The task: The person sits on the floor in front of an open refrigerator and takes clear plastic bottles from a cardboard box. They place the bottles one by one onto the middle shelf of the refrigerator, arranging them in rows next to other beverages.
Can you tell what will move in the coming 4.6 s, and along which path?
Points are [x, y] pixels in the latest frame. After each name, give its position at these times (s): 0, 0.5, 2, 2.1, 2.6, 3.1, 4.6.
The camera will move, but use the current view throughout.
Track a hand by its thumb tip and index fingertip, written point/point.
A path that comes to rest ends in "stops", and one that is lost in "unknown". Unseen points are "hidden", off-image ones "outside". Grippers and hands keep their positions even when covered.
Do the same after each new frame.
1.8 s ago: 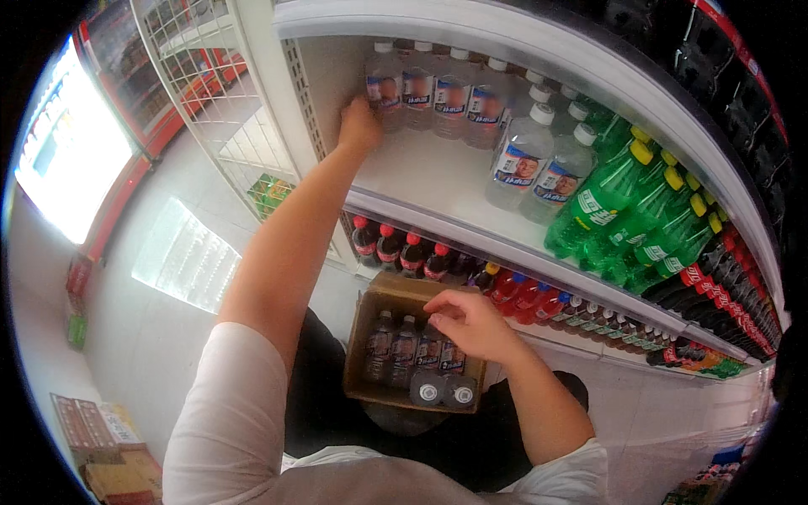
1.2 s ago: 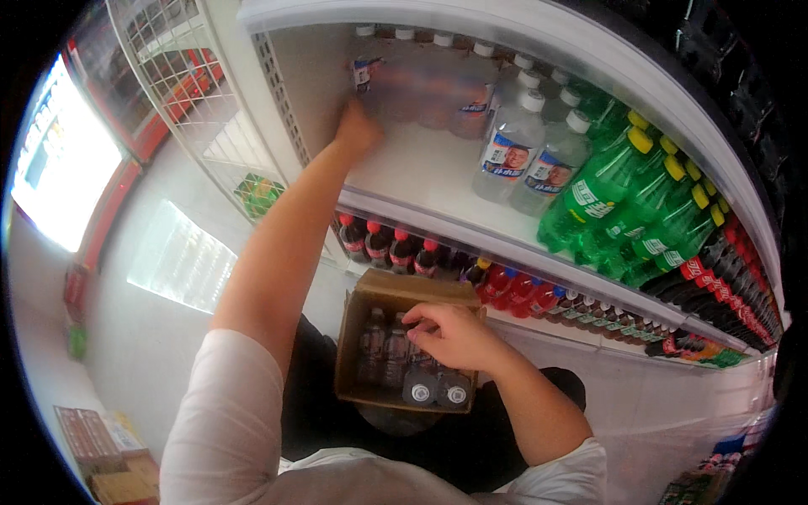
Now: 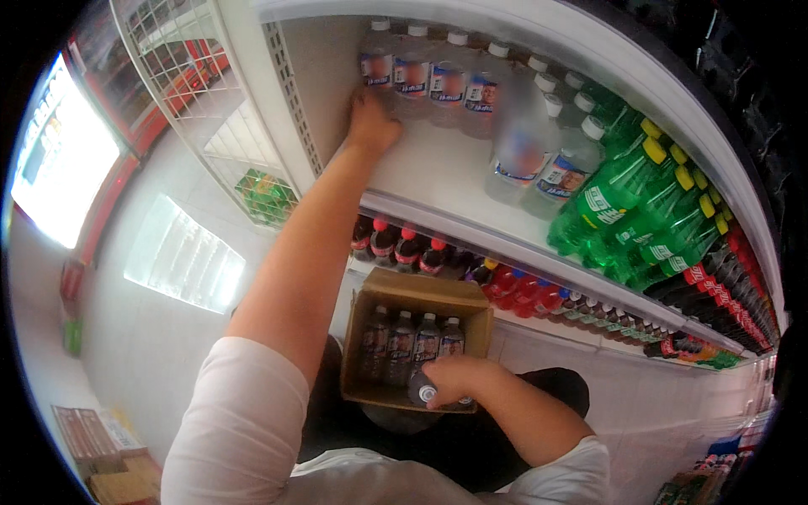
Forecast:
clear bottle with blue label: [424, 386] [412, 387] [442, 300] [451, 295] [363, 170] [405, 113] [478, 112]
clear bottle with blue label: [463, 399] [463, 399] [463, 399] [463, 399] [463, 399] [463, 399] [416, 366]
left hand: [388, 118]/[361, 84] [392, 142]/[372, 127] [440, 338]/[439, 284] [450, 331]/[440, 274] [396, 188]/[362, 130] [419, 143]/[404, 107] [396, 236]/[407, 200]
right hand: [432, 405]/[430, 377] [416, 410]/[399, 378] [491, 275]/[477, 264] [508, 272]/[488, 262] [475, 270]/[458, 278] [434, 300]/[429, 299] [416, 375]/[416, 362]

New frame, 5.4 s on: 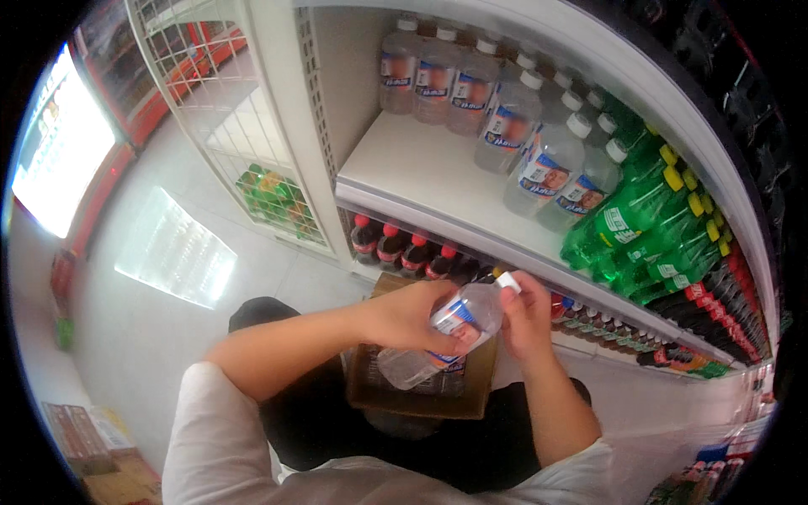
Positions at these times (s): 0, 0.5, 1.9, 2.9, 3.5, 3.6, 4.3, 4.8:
clear bottle with blue label: [448, 331] [415, 222] [465, 107] [471, 110] stops
clear bottle with blue label: [461, 363] [461, 363] [461, 363] [461, 363] [461, 363] [461, 363] [451, 382] hidden
left hand: [458, 354]/[468, 304] [441, 252]/[404, 174] [456, 129]/[445, 108] [417, 326]/[422, 311] [412, 339]/[417, 322] [407, 348]/[412, 329] [408, 357]/[415, 336] [412, 350]/[415, 331]
right hand: [504, 289]/[498, 281] [485, 286]/[478, 290] [437, 333]/[436, 323] [434, 356]/[432, 336] [435, 364]/[431, 329] [435, 364]/[432, 328] [430, 357]/[429, 333] [425, 355]/[423, 329]

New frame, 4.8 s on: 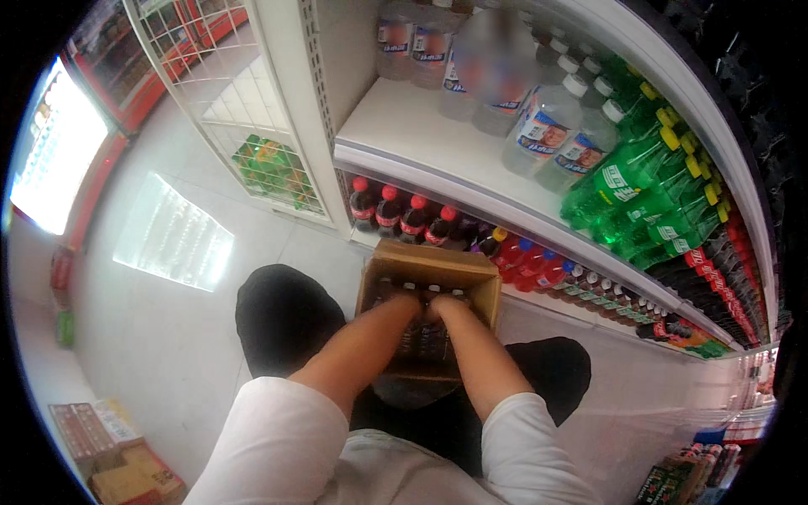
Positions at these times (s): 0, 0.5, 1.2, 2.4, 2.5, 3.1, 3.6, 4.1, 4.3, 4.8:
clear bottle with blue label: hidden hidden [390, 362] [404, 285] [407, 293] [461, 232] [454, 187] [419, 72] [417, 64] [417, 59]
clear bottle with blue label: [412, 337] [412, 337] [412, 337] [412, 337] [412, 337] [412, 337] [412, 337] [412, 337] [412, 337] [400, 353]
clear bottle with blue label: [433, 336] [433, 344] [431, 363] [434, 356] stops
left hand: [412, 318]/[414, 299] [406, 332]/[420, 310] [392, 373]/[405, 351] [416, 345]/[407, 317] [434, 370]/[432, 344] [447, 277]/[475, 261] [423, 206]/[440, 186] [413, 77]/[410, 34] [411, 63]/[408, 27] [406, 95]/[395, 66]
right hand: [425, 323]/[422, 297] [423, 335]/[425, 299] [425, 405]/[431, 385] [421, 288]/[398, 296] [418, 304]/[399, 303] [499, 270]/[474, 217] [501, 275]/[456, 219] [471, 318]/[422, 284] [460, 330]/[417, 299] [410, 354]/[403, 335]

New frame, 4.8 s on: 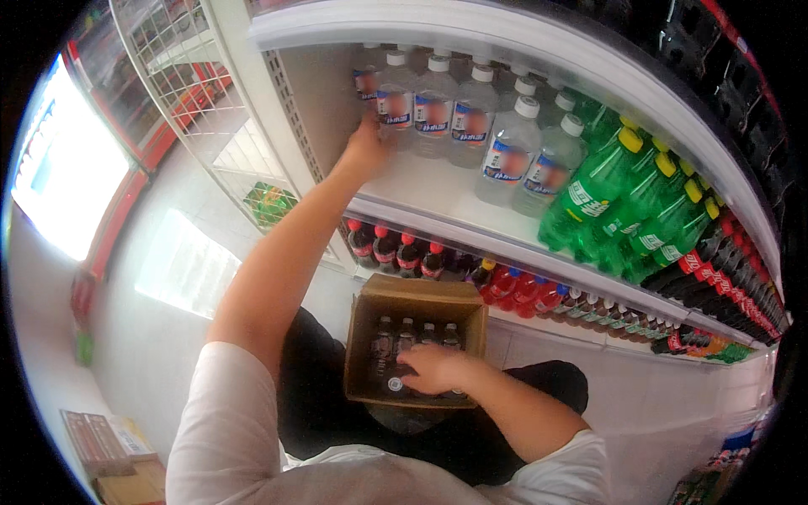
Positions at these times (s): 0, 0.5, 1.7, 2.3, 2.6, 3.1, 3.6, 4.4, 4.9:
clear bottle with blue label: [396, 380] [397, 383] [432, 302] [359, 185] [352, 138] [361, 106] [355, 98] stops
clear bottle with blue label: [427, 382] [427, 382] [427, 382] [427, 382] [427, 382] [427, 382] [427, 382] [413, 373] [408, 359]
left hand: [391, 138]/[380, 111] [422, 343]/[433, 328] [438, 327]/[433, 283] [362, 193]/[350, 154] [368, 157]/[336, 117] [362, 144]/[341, 111] [370, 158]/[361, 127] [418, 317]/[424, 305] [420, 319]/[434, 300]
right hand: [405, 380]/[401, 363] [403, 395]/[388, 376] [479, 270]/[472, 270] [446, 290]/[440, 288] [439, 296]/[434, 296] [419, 321]/[417, 313] [428, 376]/[431, 360] [415, 385]/[406, 369] [421, 353]/[418, 328]

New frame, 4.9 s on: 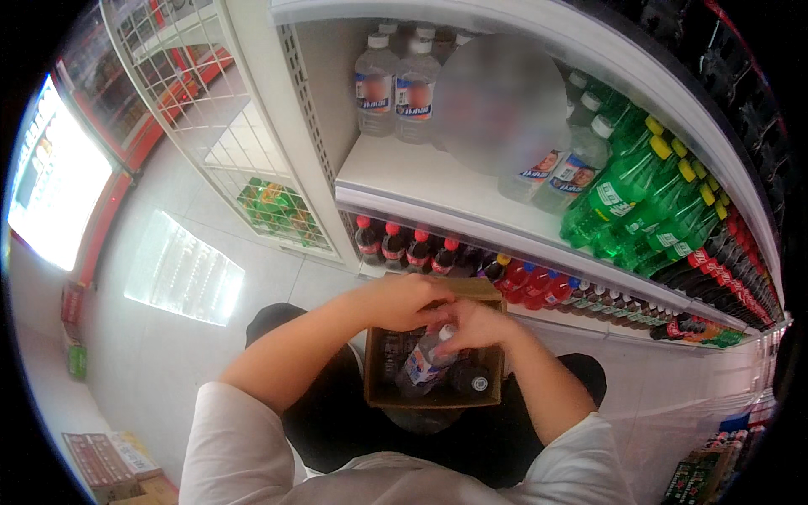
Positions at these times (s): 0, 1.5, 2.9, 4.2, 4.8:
clear bottle with blue label: [427, 361] [362, 155] [491, 139] stops
clear bottle with blue label: [472, 379] [472, 379] [459, 377] [460, 314] [382, 190]
left hand: [439, 320]/[451, 299] [383, 186]/[366, 150] [425, 299]/[430, 285] [445, 360]/[473, 305] [379, 185]/[363, 144]
right hand: [439, 353]/[431, 328] [474, 279]/[467, 281] [468, 395]/[464, 390] [534, 254]/[490, 255] [488, 272]/[467, 269]

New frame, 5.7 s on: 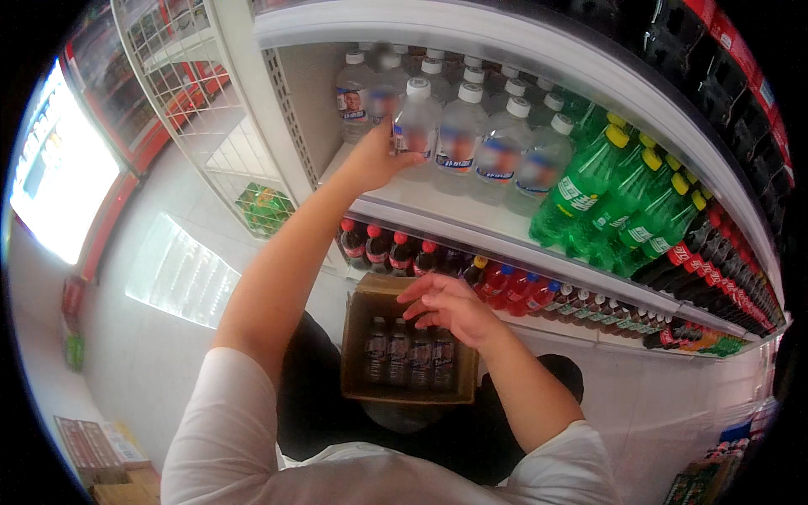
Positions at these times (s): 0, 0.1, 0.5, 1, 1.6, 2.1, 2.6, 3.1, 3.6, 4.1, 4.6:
clear bottle with blue label: [420, 357] [420, 357] [420, 357] [420, 357] [420, 357] [409, 352] [418, 377] [376, 336] [390, 244] [333, 167] [373, 128]
left hand: [420, 159]/[412, 126] [419, 157]/[409, 127] [395, 218]/[400, 190] [398, 306]/[404, 290] [392, 306]/[403, 286] [384, 300]/[390, 282] [390, 303]/[396, 283] [393, 340]/[423, 315] [398, 297]/[419, 243] [361, 190]/[337, 140] [361, 168]/[369, 131]
right hand: [422, 296]/[409, 292] [417, 301]/[404, 296] [406, 345]/[412, 338] [421, 359]/[421, 348] [407, 353]/[412, 316] [415, 382]/[417, 372] [425, 391]/[419, 384] [441, 335]/[411, 321] [442, 256]/[436, 235] [440, 252]/[434, 249] [424, 266]/[419, 263]

